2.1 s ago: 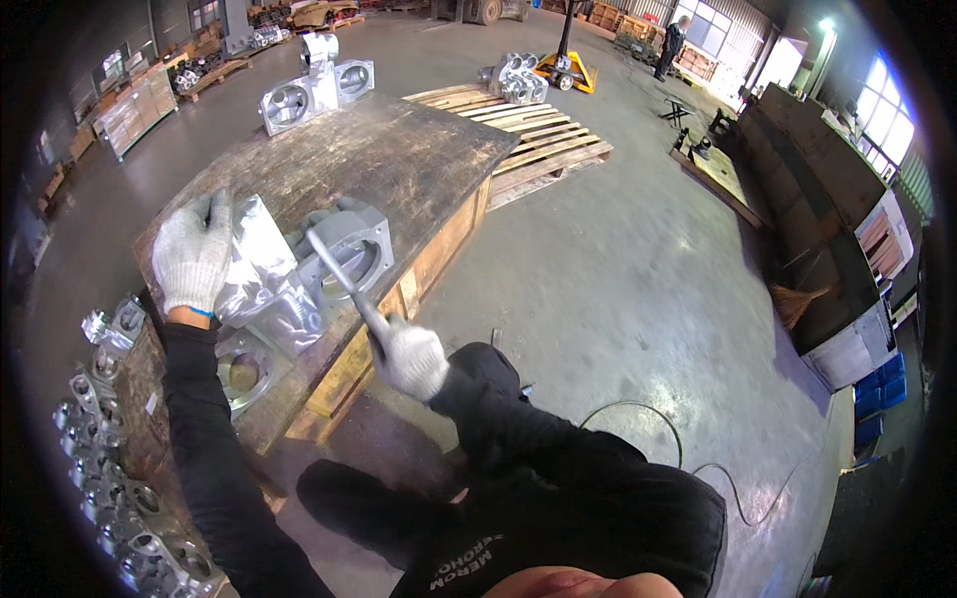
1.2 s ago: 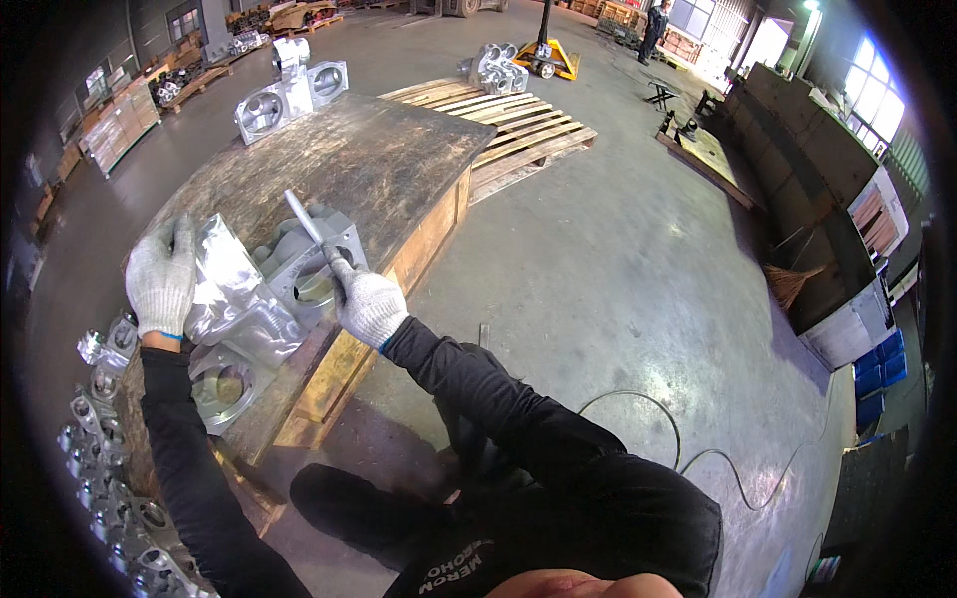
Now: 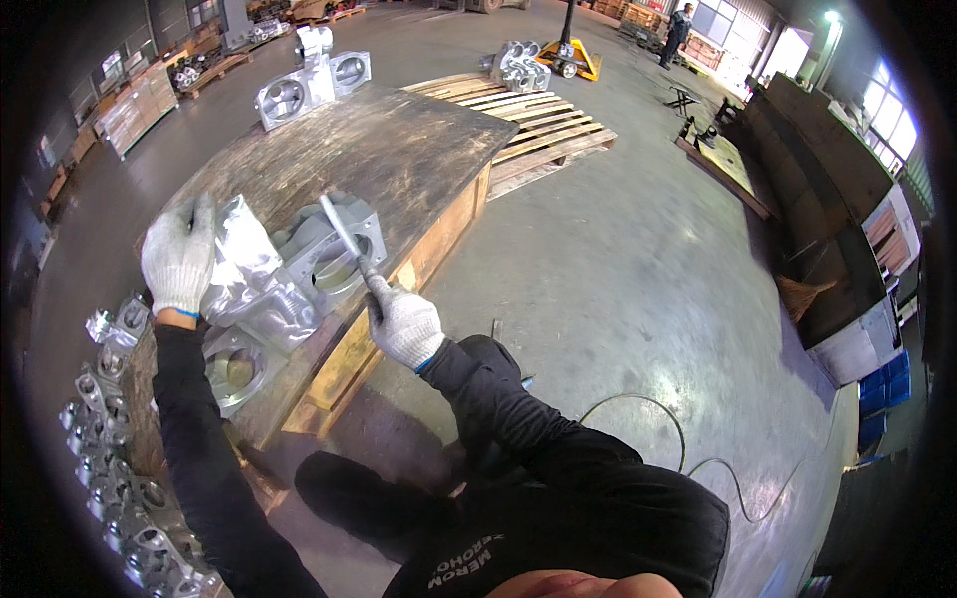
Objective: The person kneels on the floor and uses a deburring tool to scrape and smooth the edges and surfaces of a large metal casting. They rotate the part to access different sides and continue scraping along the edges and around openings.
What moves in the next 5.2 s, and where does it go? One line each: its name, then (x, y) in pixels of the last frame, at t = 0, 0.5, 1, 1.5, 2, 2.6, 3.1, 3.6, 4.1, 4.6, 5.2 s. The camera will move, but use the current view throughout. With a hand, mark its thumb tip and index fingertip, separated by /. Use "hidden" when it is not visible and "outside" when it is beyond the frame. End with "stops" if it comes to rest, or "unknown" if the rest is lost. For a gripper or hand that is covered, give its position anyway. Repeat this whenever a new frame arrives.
large silver metal casting: (269, 295) (296, 287) (271, 330) (263, 301) (261, 297) (265, 302) (263, 298) (264, 294) (279, 296) (275, 318) (278, 310)
metal deburring file: (356, 251) (384, 226) (372, 228) (360, 229) (351, 224) (342, 228) (375, 239) (366, 221) (372, 226) (393, 230) (388, 240)
left hand: (205, 195)/(191, 209) (239, 181)/(221, 188) (196, 177)/(189, 183) (224, 187)/(211, 188) (217, 193)/(206, 197) (218, 192)/(205, 193) (218, 190)/(207, 191) (214, 197)/(201, 203) (293, 235)/(273, 234) (290, 257)/(273, 262) (287, 253)/(265, 262)
right hand: (373, 300)/(366, 261) (402, 271)/(405, 253) (416, 234)/(414, 218) (385, 278)/(377, 242) (377, 272)/(366, 231) (371, 276)/(359, 235) (390, 279)/(389, 251) (388, 268)/(380, 232) (392, 274)/(387, 234) (410, 279)/(405, 238) (399, 276)/(395, 232)

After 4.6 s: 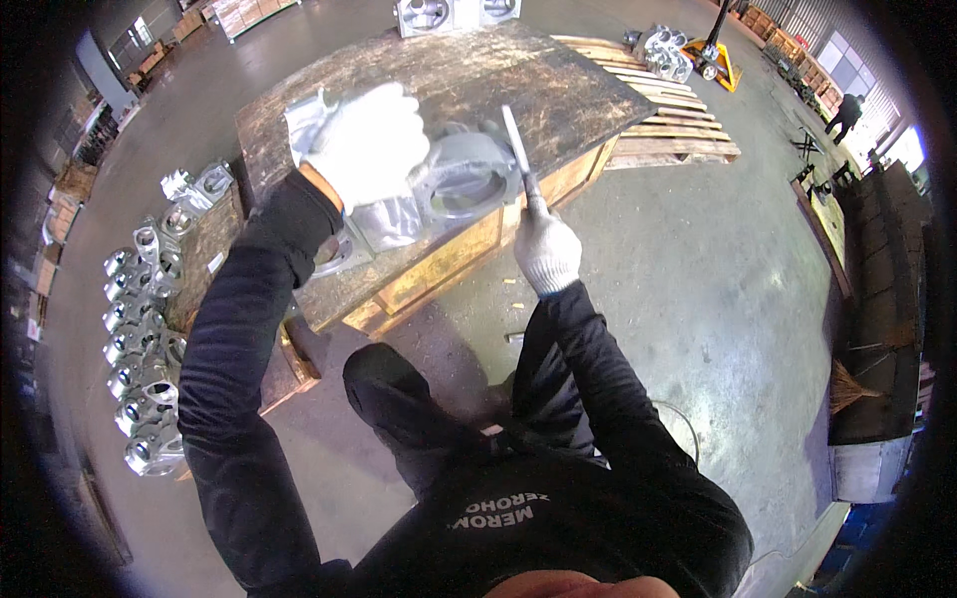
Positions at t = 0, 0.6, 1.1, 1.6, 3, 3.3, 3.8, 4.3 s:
metal deburring file: (522, 161) (516, 169) (498, 136) (528, 160) (501, 126) (507, 133) (494, 120) (504, 129)
left hand: (422, 152)/(402, 152) (420, 147)/(394, 149) (413, 146)/(391, 146) (315, 89)/(313, 77) (311, 110)/(323, 84) (297, 118)/(307, 93) (306, 110)/(313, 92) (318, 107)/(322, 91)
right hand: (524, 213)/(532, 173) (516, 207)/(526, 164) (502, 196)/(512, 159) (550, 203)/(544, 175) (539, 163)/(524, 143) (539, 169)/(528, 152) (527, 152)/(511, 137) (524, 152)/(511, 138)

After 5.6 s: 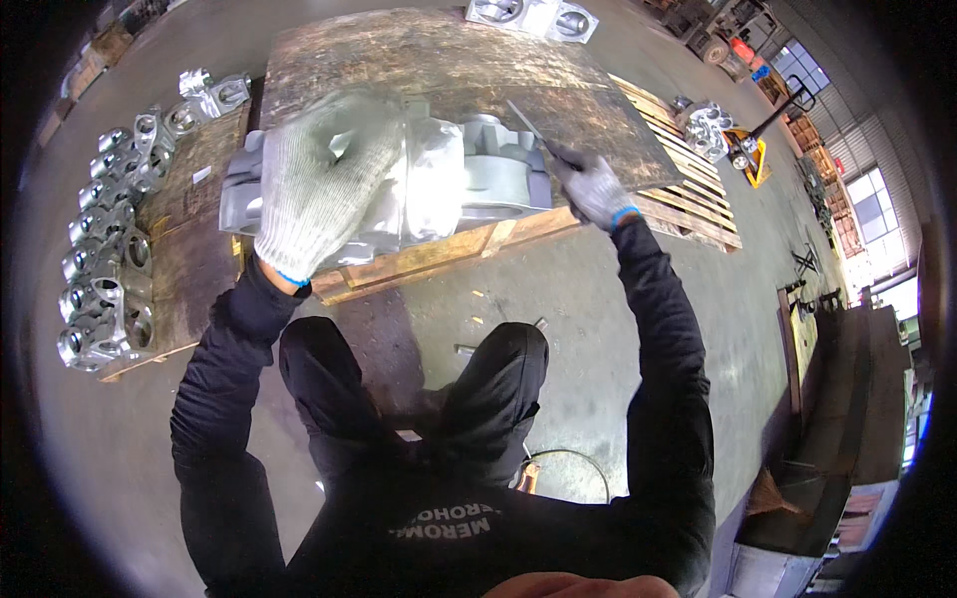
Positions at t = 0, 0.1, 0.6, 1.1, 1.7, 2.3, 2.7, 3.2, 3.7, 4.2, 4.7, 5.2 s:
large silver metal casting: (404, 187) (412, 195) (419, 193) (420, 197) (417, 200) (418, 209) (417, 211) (391, 185) (381, 157) stops
metal deburring file: (538, 136) (538, 137) (545, 143) (526, 144) (499, 144) (466, 135) (439, 134) (481, 143) (428, 162) (434, 172) (435, 160) (431, 164)
left hand: (392, 129)/(397, 106) (391, 152)/(394, 128) (403, 192)/(407, 163) (395, 204)/(400, 179) (389, 191)/(394, 164) (390, 212)/(394, 190) (390, 249)/(405, 224) (381, 128)/(384, 113) (363, 36)/(381, 30) stops
right hand: (554, 162)/(546, 153) (563, 158)/(565, 162) (572, 160)/(563, 149) (539, 172)/(530, 186) (527, 173)/(526, 164) (488, 161)/(493, 189) (471, 183)/(485, 182) (486, 183)/(484, 180) (406, 205)/(422, 174) (433, 219)/(421, 191) (433, 202)/(427, 169) (427, 202)/(426, 173)

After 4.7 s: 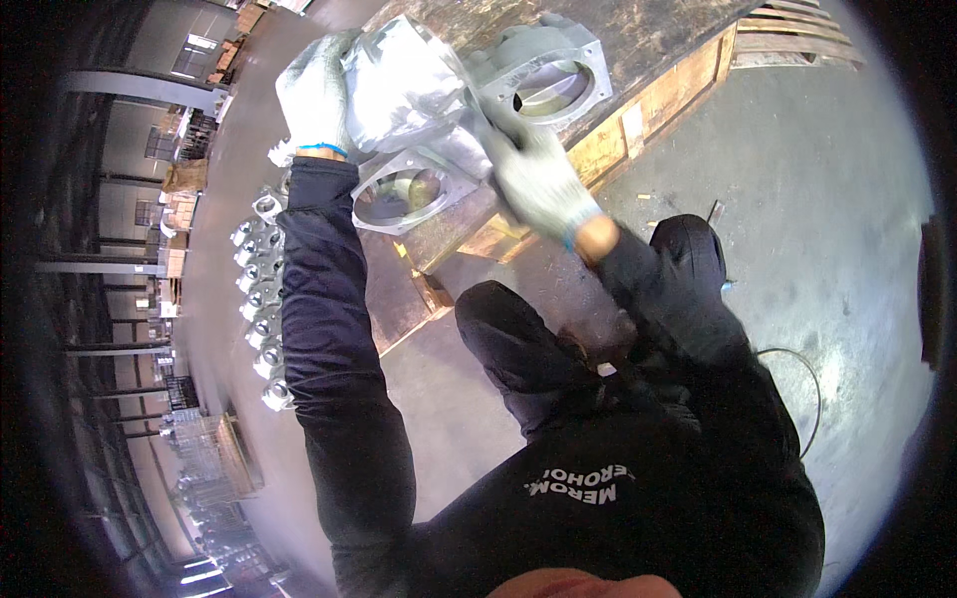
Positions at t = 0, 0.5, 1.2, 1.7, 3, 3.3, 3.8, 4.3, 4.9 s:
large silver metal casting: (443, 132) (442, 128) (445, 122) (435, 117) stops
metal deburring file: (476, 99) (481, 102) (489, 115) (469, 82) (468, 65) (464, 63) (484, 99) (467, 73) (466, 70)
right hand: (495, 136)/(480, 108) (495, 138)/(486, 112) (505, 154)/(498, 133) (462, 147)/(468, 118) (490, 98)/(468, 109) (487, 94)/(465, 100) (504, 109)/(476, 112) (476, 135)/(484, 105) (472, 126)/(477, 104)

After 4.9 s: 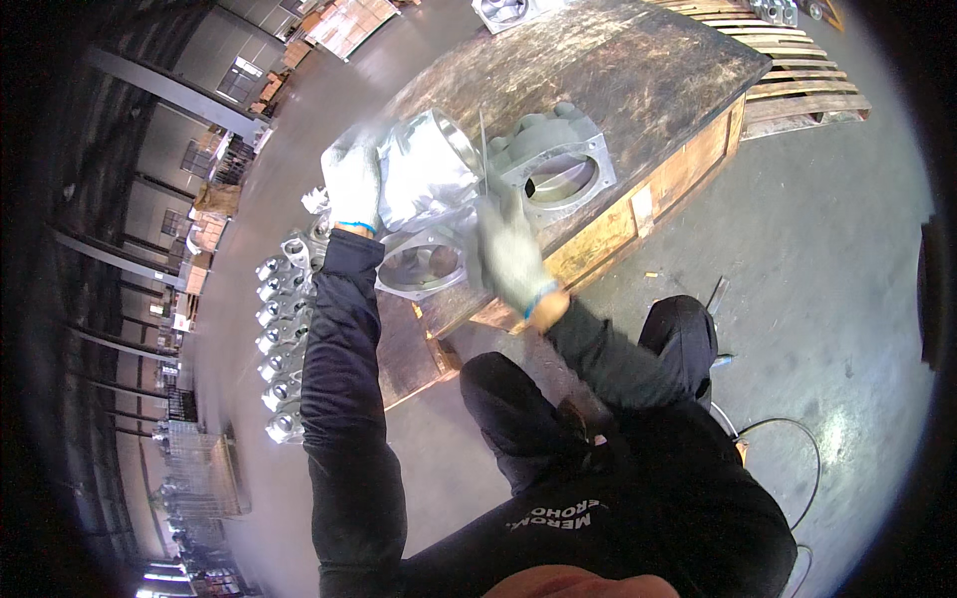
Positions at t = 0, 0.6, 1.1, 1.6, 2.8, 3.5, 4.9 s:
metal deburring file: (484, 161) (490, 179) (481, 152) (485, 159) (445, 112) (417, 103) (455, 129)
left hand: (369, 135)/(386, 128) (373, 136)/(389, 128) (372, 137)/(390, 129) (373, 138)/(387, 130) (374, 138)/(391, 131) (379, 139)/(393, 134) (396, 121)/(402, 116)
right hand: (486, 215)/(493, 192) (504, 194)/(489, 190) (509, 186)/(496, 176) (507, 180)/(494, 173) (493, 142)/(475, 130) (482, 137)/(460, 113) (499, 219)/(496, 173)

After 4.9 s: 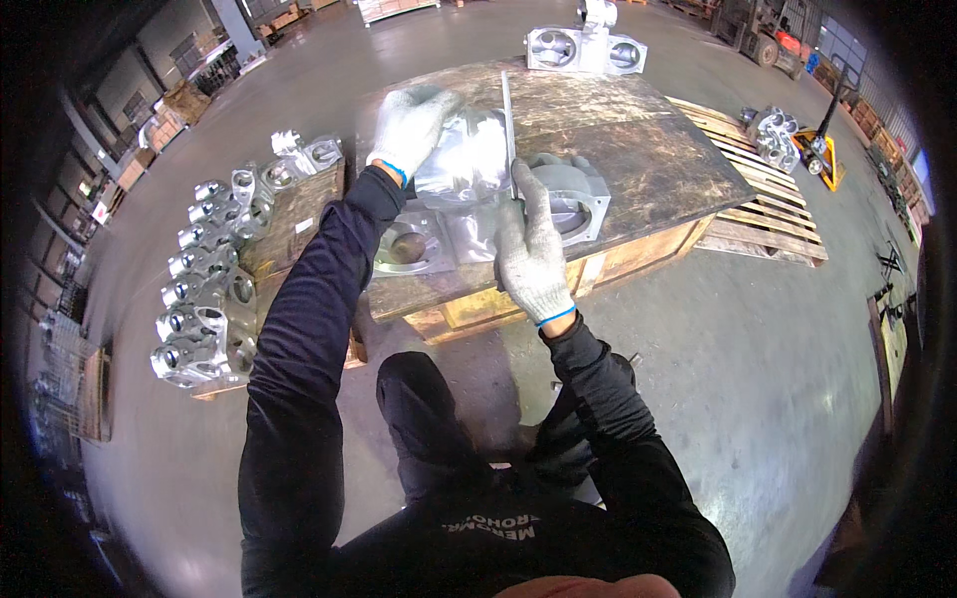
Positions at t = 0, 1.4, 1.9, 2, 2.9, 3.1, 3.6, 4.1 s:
large silver metal casting: (470, 206) (497, 201) (463, 202) (462, 201) (477, 222) (417, 209) (441, 222) (436, 238)
metal deburring file: (510, 138) (504, 199) (513, 177) (516, 176) (518, 126) hidden hidden hidden
left hand: (452, 102)/(454, 101) (555, 132)/(520, 124) (456, 85)/(444, 76) (443, 95)/(434, 88) (489, 116)/(466, 108) (502, 133)/(472, 107) (519, 128)/(490, 106) (520, 157)/(497, 145)
right hand: (511, 230)/(523, 190) (495, 214)/(507, 199) (485, 238)/(495, 218) (488, 236)/(500, 213) (524, 168)/(526, 132) (560, 152)/(556, 125) (489, 162)/(485, 141) (554, 176)/(542, 147)

